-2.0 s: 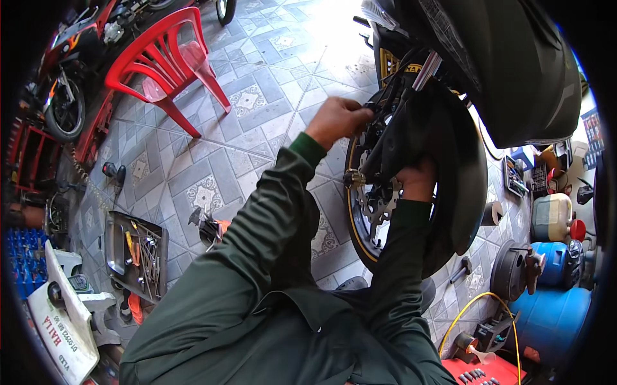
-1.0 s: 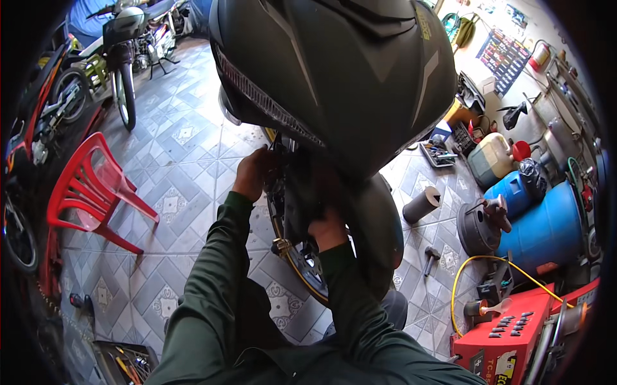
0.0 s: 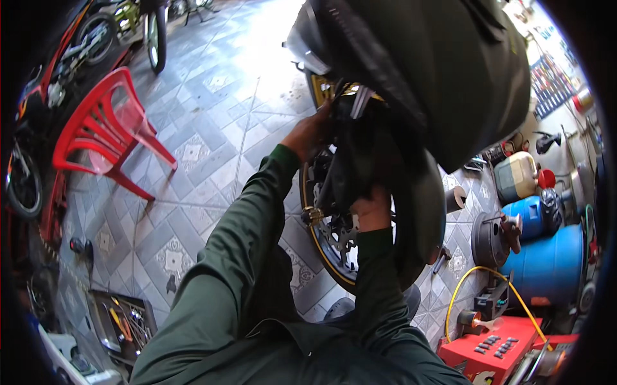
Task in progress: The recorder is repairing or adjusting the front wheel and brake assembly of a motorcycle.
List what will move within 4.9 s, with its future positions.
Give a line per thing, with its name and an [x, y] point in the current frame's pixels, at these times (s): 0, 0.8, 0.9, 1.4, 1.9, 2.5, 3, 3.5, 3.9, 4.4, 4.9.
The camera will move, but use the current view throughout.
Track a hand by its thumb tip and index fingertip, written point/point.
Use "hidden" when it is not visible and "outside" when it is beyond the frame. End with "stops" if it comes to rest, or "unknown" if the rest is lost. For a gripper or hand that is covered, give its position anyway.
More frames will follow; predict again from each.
black motorcycle front fender: [405, 173] [401, 153] [400, 153] [400, 152] [400, 152] [400, 153] [401, 153] [404, 152] [390, 147] [412, 172] [375, 176]
left hand: [322, 103]/[339, 123] [323, 106]/[340, 129] [322, 106]/[339, 128] [321, 107]/[337, 128] [319, 109]/[335, 130] [318, 109]/[334, 130] [318, 110]/[333, 131] [332, 144]/[313, 148] [374, 298]/[371, 283] [303, 290]/[304, 274] [256, 237]/[260, 228]
right hand: [373, 175]/[362, 164] [383, 162]/[368, 153] [382, 160]/[368, 151] [379, 163]/[365, 152] [379, 161]/[364, 152] [380, 161]/[365, 152] [379, 159]/[364, 150] [378, 159]/[368, 150] [377, 171]/[362, 161] [354, 171]/[357, 155] [356, 140]/[352, 135]

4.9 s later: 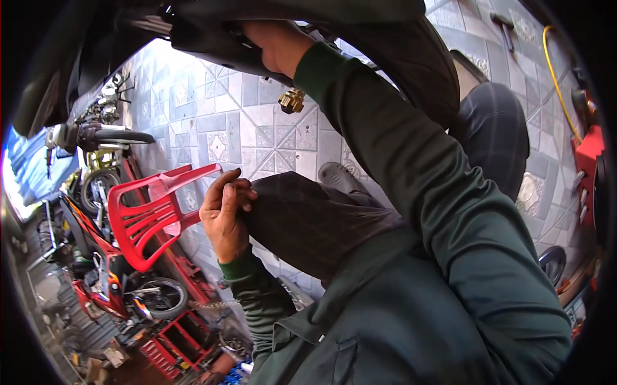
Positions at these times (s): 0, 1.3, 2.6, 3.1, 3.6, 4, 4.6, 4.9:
black motorcycle front fender: [299, 10] [227, 14] [203, 18] [204, 18] [207, 20] [303, 29] [336, 3] [345, 4]
right hand: [232, 18]/[229, 19] [223, 36]/[217, 36] [233, 40]/[226, 26] [232, 34]/[222, 23] [228, 43]/[216, 43] [241, 58]/[234, 51] [249, 41]/[240, 32] [250, 32]/[244, 24]

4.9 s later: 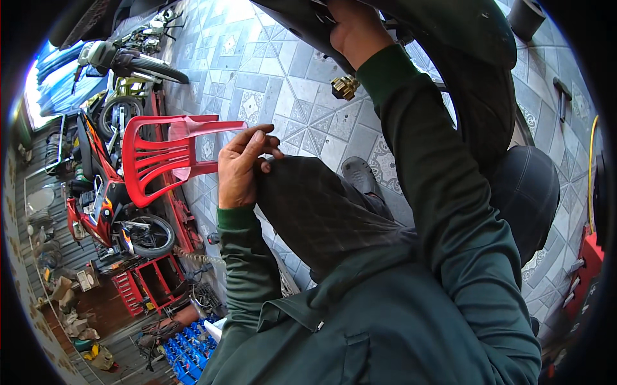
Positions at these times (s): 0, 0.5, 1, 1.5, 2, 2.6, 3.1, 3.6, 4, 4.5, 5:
black motorcycle front fender: [429, 14] [440, 3] outside outside outside outside outside outside outside outside outside
right hand: [326, 6]/outside outside outside [350, 11]/outside [348, 12]/outside [349, 10]/outside outside outside [346, 19]/[333, 1] [327, 11]/outside [308, 24]/[307, 23]

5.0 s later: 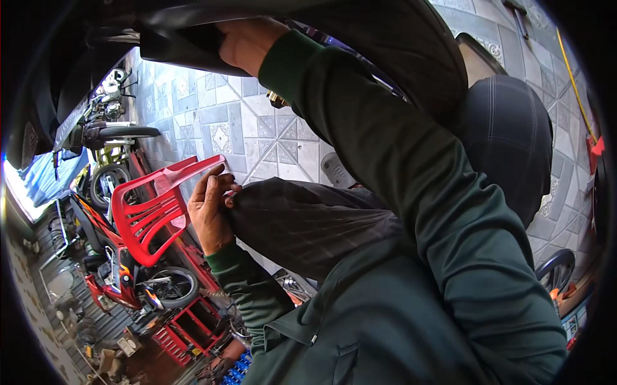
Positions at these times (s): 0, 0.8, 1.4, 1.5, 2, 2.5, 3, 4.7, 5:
black motorcycle front fender: [231, 10] [217, 10] [205, 19] [198, 23] [196, 28] [193, 28] outside outside outside
right hand: [228, 45]/[227, 44] [227, 29]/[232, 23] [235, 36]/[234, 33] [239, 28]/[238, 25] [237, 9]/[237, 7] [233, 16]/[232, 14] [245, 12]/[245, 0] outside outside

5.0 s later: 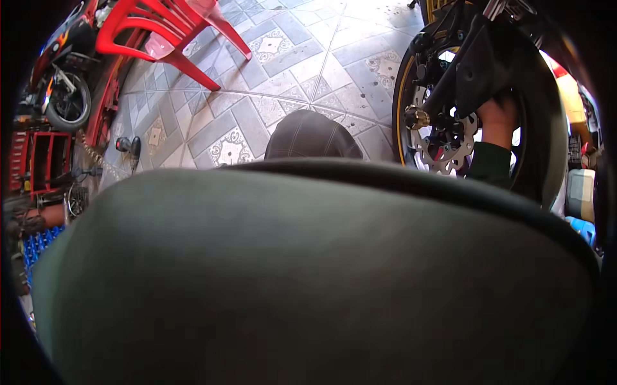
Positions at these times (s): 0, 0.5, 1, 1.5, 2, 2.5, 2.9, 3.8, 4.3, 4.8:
black motorcycle front fender: [525, 72] [552, 113] [530, 118] [523, 104] [516, 100] [518, 89] [515, 84] [511, 78] [515, 83] [523, 89]
left hand: [471, 281]/[474, 260] [467, 310]/[476, 287] [437, 225]/[430, 211] [375, 115]/[358, 112] [369, 111]/[354, 103] [368, 113]/[353, 106] [370, 112]/[356, 106] [373, 115]/[356, 109] [373, 115]/[357, 107] [376, 114]/[361, 106]
right hand: [505, 78]/[494, 59] [515, 103]/[510, 88] [482, 87]/[476, 76] [496, 76]/[488, 58] [491, 72]/[483, 55] [483, 73]/[476, 59] [498, 75]/[489, 57] [498, 71]/[484, 54] [498, 72]/[487, 57] [480, 76]/[481, 66]

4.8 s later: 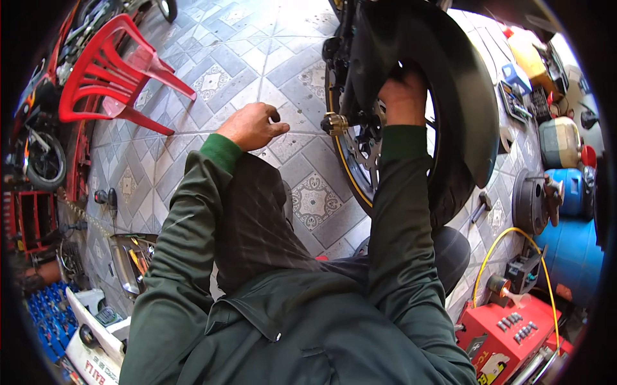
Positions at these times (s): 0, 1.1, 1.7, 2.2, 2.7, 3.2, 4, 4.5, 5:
black motorcycle front fender: [436, 50] [348, 26] [366, 51] [362, 39] [376, 56] [414, 51] [415, 56] [422, 56] [422, 52]
left hand: [283, 127]/[271, 123] [267, 131]/[257, 129] [267, 132]/[256, 129] [266, 126]/[257, 125] [294, 13]/[310, 16] [327, 25]/[335, 37] [357, 17]/[367, 24] [363, 25]/[375, 33] [366, 17]/[376, 35]
right hand: [385, 54]/[385, 45] [350, 56]/[357, 57] [369, 42]/[367, 40] [384, 54]/[384, 49] [378, 47]/[369, 36] [392, 71]/[391, 62] [407, 76]/[395, 67] [410, 79]/[405, 72] [411, 79]/[402, 70]

